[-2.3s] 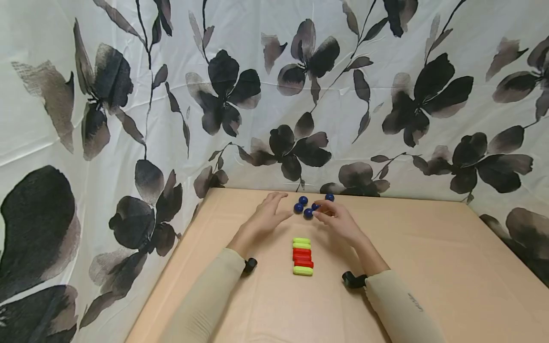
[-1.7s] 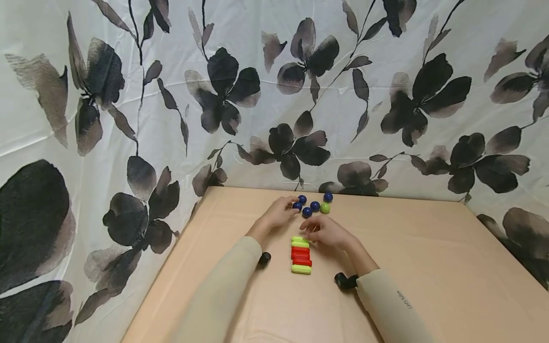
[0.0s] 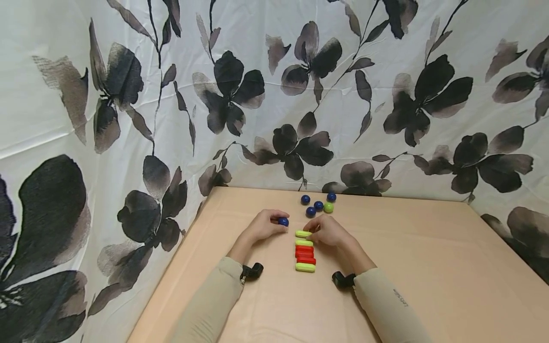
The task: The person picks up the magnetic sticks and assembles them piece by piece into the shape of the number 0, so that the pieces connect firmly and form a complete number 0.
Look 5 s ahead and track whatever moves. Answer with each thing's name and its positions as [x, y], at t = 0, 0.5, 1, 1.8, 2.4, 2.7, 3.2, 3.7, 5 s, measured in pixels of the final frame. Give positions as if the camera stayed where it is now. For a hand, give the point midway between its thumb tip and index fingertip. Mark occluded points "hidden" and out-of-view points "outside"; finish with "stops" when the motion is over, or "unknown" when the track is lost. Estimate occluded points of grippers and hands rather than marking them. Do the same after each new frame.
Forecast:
blue magnetic ball: [311, 212] [311, 212] [311, 212] [311, 212] [311, 212] [311, 213] [314, 220] [316, 224] [314, 228]
right hand: [305, 236] [304, 230] [300, 228] [301, 229] [306, 211] [306, 213] [309, 220] stops

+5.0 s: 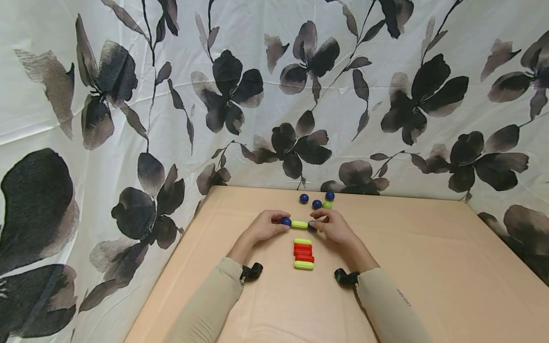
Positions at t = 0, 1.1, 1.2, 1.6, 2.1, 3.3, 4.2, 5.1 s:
yellow-green magnetic stick: [303, 241] [300, 239] [300, 239] [301, 239] [310, 230] [313, 240] stops
right hand: [310, 220] [301, 240] [301, 240] [300, 241] [304, 227] [308, 241] [311, 237] [307, 226]

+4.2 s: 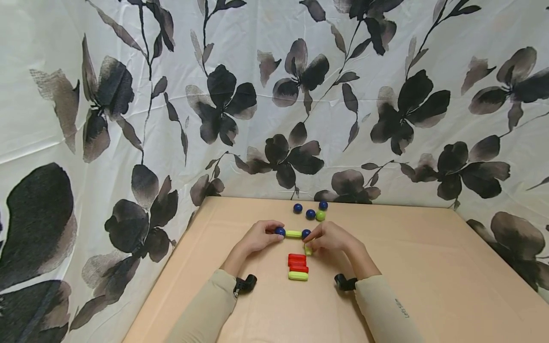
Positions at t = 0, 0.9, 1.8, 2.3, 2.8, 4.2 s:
red magnetic stick: [297, 256] [297, 256] [297, 256] [299, 256] [293, 240] [282, 241]
left hand: [282, 232] [282, 231] [299, 254] [299, 258] [293, 241] [286, 244]
right hand: [304, 245] [301, 234] stops

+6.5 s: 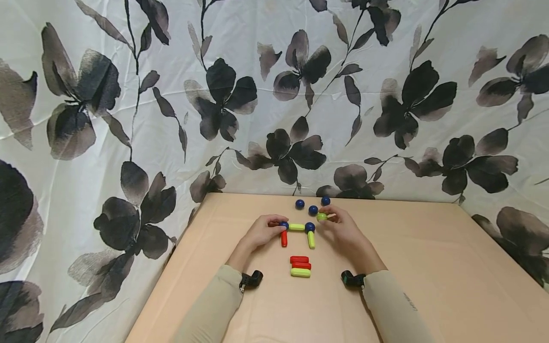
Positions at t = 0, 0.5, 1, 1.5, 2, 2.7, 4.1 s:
green magnetic ball: [322, 217] [316, 228] [314, 244] [315, 250] stops
right hand: [319, 217] [313, 230] [310, 245] [307, 252] [308, 251] [307, 228] [309, 213]

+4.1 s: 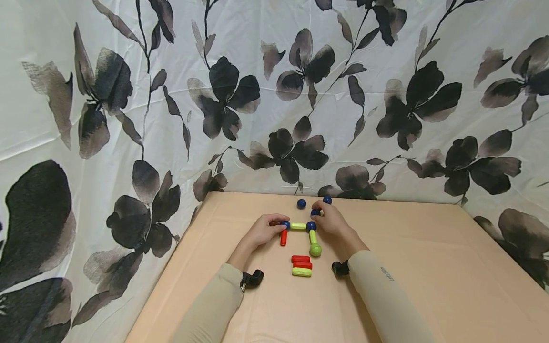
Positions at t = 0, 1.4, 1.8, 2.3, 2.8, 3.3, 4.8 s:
blue magnetic ball: [316, 213] [296, 243] [292, 247] [288, 248] [285, 249] stops
right hand: [311, 213] [292, 247] [288, 251] [285, 250] [283, 250] [283, 251] [297, 249]

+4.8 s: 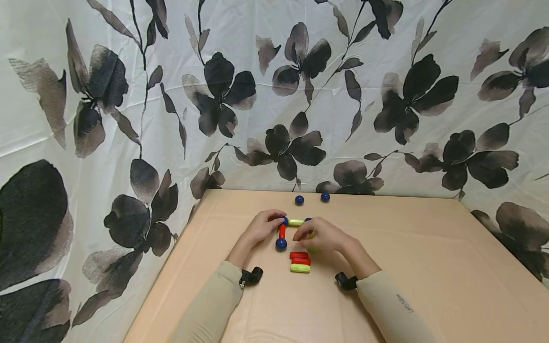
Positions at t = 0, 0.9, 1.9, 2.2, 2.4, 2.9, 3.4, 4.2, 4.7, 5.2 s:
red magnetic stick: [298, 255] [295, 237] [319, 256] stops
red magnetic stick: [301, 261] [301, 261] [301, 261] [301, 261] [301, 261] [301, 261] [301, 261] [301, 261] [304, 262] [289, 240]
left hand: [283, 218] [283, 218] [283, 218] [283, 218] [283, 218] [283, 218] [284, 217] [303, 265] [303, 266] [295, 251]
right hand: [295, 246] [296, 242] [313, 259] [313, 263] [313, 262] [307, 236] stops

